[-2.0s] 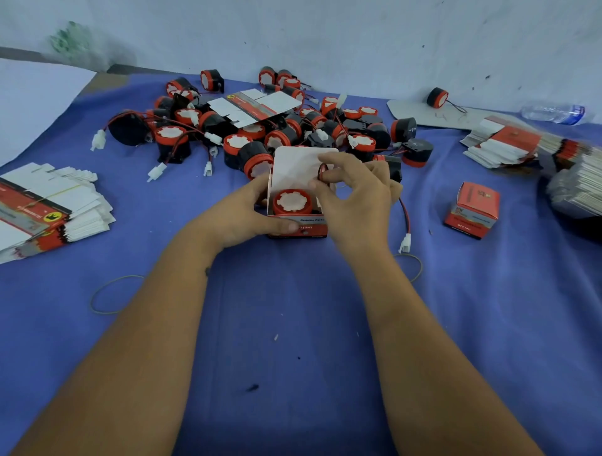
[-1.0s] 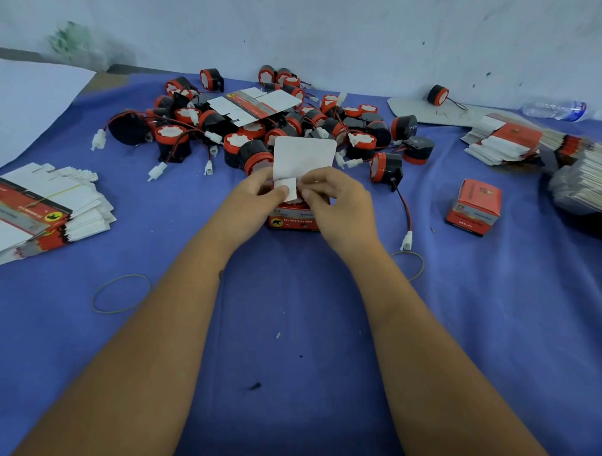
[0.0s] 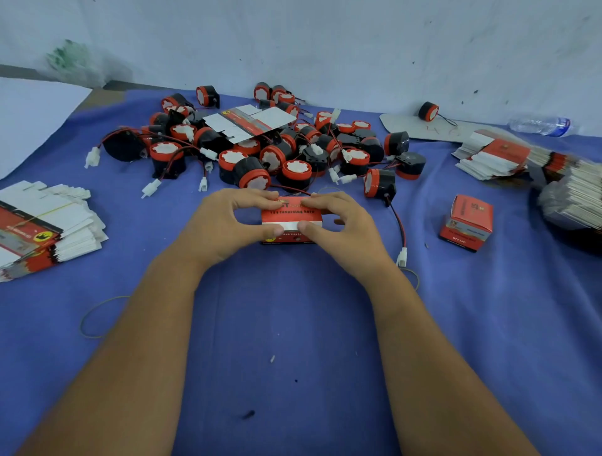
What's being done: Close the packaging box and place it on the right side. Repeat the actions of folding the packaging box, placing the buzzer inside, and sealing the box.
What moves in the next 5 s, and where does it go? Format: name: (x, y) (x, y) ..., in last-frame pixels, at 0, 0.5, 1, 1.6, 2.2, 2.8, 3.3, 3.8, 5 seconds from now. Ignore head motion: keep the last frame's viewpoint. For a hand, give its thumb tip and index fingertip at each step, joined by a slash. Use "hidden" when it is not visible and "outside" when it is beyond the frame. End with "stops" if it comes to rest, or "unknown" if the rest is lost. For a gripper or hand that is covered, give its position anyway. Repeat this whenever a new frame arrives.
red cardboard packaging box: (292, 219) (290, 221) (293, 218) (292, 214) (292, 212) (329, 172) (449, 201) (447, 208) (447, 208)
banded stack of flat boxes: (38, 230) (38, 230) (38, 230) (38, 230) (38, 230) (38, 230) (38, 230) (38, 230) (70, 214)
left hand: (282, 228)/(281, 201) (279, 208)/(284, 196) (279, 209)/(284, 194) (285, 219)/(282, 202) (285, 215)/(283, 202) (279, 191)/(282, 171) (321, 240)/(331, 245) (207, 194)/(210, 180) (152, 212)/(145, 210)
right hand: (303, 222)/(301, 202) (302, 209)/(303, 198) (303, 211)/(305, 202) (304, 217)/(310, 212) (302, 216)/(312, 220) (329, 196)/(340, 185) (434, 213)/(459, 204) (274, 222)/(270, 206) (232, 208)/(223, 191)

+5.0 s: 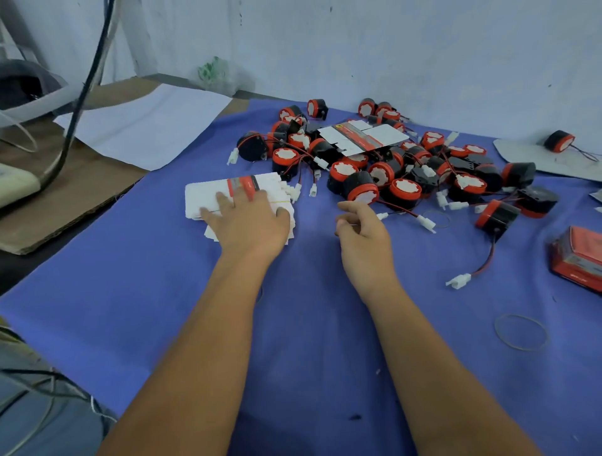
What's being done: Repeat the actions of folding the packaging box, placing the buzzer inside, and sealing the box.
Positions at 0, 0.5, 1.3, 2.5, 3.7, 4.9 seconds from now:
banded stack of flat boxes: (243, 205) (315, 245) (326, 251) (336, 231) (246, 221) (246, 221)
red cardboard packaging box: hidden (320, 228) (332, 221) (445, 226) (414, 195) (426, 227)
left hand: (274, 210)/(265, 206) (316, 206)/(321, 227) (322, 226)/(316, 195) (316, 193)/(321, 189) (402, 191)/(407, 157) (420, 200)/(421, 184)
right hand: (345, 218)/(339, 201) (331, 227)/(347, 205) (370, 211)/(366, 216) (485, 237)/(481, 233) (434, 220)/(421, 209) (445, 211)/(438, 198)

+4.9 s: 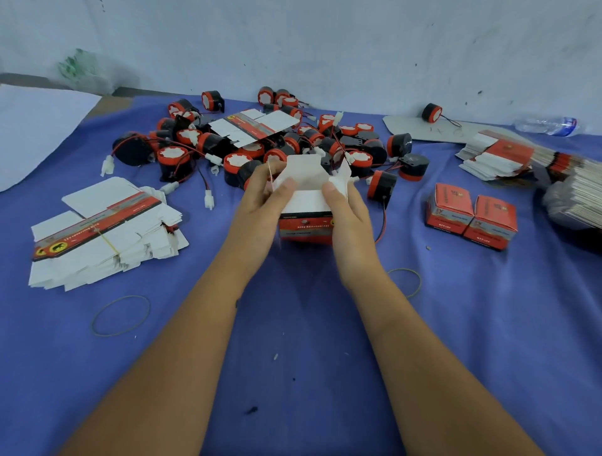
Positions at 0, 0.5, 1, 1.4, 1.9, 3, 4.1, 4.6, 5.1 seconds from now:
red cardboard packaging box: (308, 205) (313, 207) (314, 209) (313, 219) (312, 217) (316, 213) (361, 182) (345, 208) (329, 203)
left hand: (293, 180)/(295, 164) (301, 181)/(314, 159) (288, 191)/(292, 161) (290, 191)/(308, 187) (298, 207)/(301, 171) (299, 194)/(316, 164) (308, 213)/(305, 188) (336, 237)/(308, 173) (345, 236)/(303, 182)
right hand: (322, 187)/(315, 175) (324, 203)/(323, 181) (341, 178)/(316, 172) (329, 196)/(321, 188) (320, 208)/(324, 185) (337, 199)/(320, 187) (392, 170)/(400, 156) (373, 162)/(339, 180) (366, 194)/(398, 185)

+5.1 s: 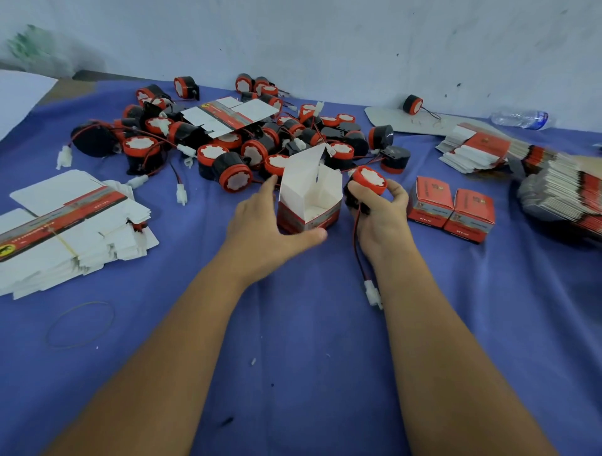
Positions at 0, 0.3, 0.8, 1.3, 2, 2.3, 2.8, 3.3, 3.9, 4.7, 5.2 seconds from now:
red cardboard packaging box: (309, 197) (303, 193) (272, 195) (275, 190) (276, 195) (282, 202) (276, 200) (284, 211) (286, 210) stops
red and black buzzer with cable: (366, 186) (369, 183) (290, 183) (283, 195) (267, 200) (272, 204) (268, 200) (273, 211) (275, 209) (278, 206) hidden
left hand: (325, 232)/(282, 175) (303, 222)/(280, 178) (278, 221)/(265, 179) (280, 224)/(271, 178) (284, 211)/(258, 177) (287, 218)/(268, 181) (284, 217)/(266, 179) (283, 232)/(279, 188) (281, 226)/(273, 183) (260, 186)/(276, 173) (273, 202)/(271, 169)
right hand: (348, 187)/(379, 178) (344, 178)/(375, 176) (302, 199)/(287, 159) (282, 217)/(269, 171) (333, 185)/(339, 177) (331, 157)/(324, 171) (322, 145)/(286, 176) (301, 183)/(299, 167) (293, 194)/(296, 189) (289, 197)/(286, 191) (300, 197)/(325, 160)

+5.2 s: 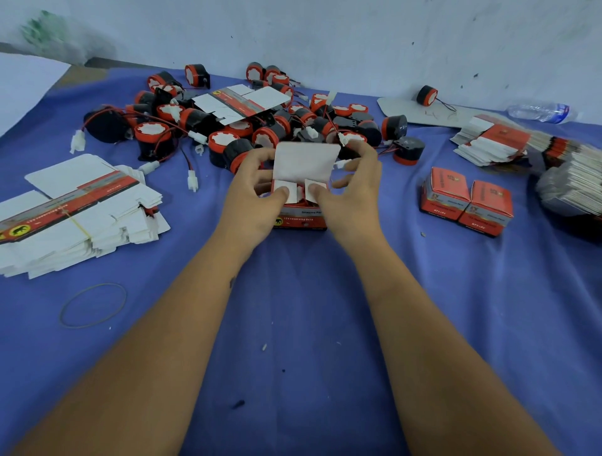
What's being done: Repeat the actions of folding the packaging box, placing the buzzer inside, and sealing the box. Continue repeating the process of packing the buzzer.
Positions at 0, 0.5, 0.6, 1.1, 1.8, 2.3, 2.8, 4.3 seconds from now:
banded stack of flat boxes: (77, 216) (77, 216) (77, 216) (77, 216) (77, 216) (77, 216) (77, 216) (163, 222)
red cardboard packaging box: (302, 197) (295, 203) (297, 204) (297, 203) (291, 196) (292, 195) (300, 193) (461, 244)
red cardboard packaging box: hidden hidden hidden hidden hidden hidden (72, 200) (178, 190)
left hand: (284, 189)/(284, 155) (286, 205)/(281, 191) (290, 208)/(284, 185) (287, 189)/(290, 177) (282, 205)/(274, 196) (285, 199)/(275, 197) (259, 161)/(277, 159) (143, 176)/(163, 168)
right hand: (312, 185)/(339, 147) (315, 209)/(308, 184) (310, 213)/(308, 183) (311, 191)/(308, 175) (310, 196)/(319, 200) (311, 190)/(319, 207) (314, 181)/(311, 173) (191, 198)/(205, 179)

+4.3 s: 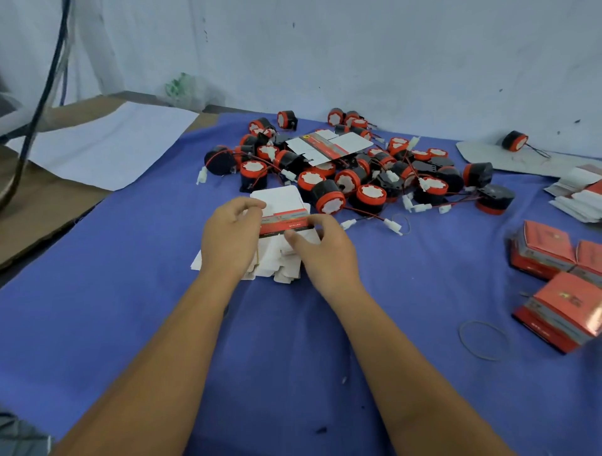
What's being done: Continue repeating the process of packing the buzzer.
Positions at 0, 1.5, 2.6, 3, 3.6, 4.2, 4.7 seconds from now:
banded stack of flat boxes: (263, 249) (282, 265) (219, 237) stops
red cardboard packaging box: (277, 223) (346, 253) (366, 199) (420, 224) (399, 228) (396, 234) (384, 236)
left hand: (250, 208)/(266, 203) (291, 232)/(289, 208) (339, 185)/(339, 160) (404, 256)/(385, 176) (386, 206)/(386, 187) (364, 196)/(393, 187) (356, 211)/(363, 186)
right hand: (286, 230)/(299, 215) (384, 230)/(381, 232) (396, 218)/(382, 206) (455, 206)/(428, 238) (404, 206)/(401, 201) (395, 230)/(400, 205) (397, 217)/(390, 199)

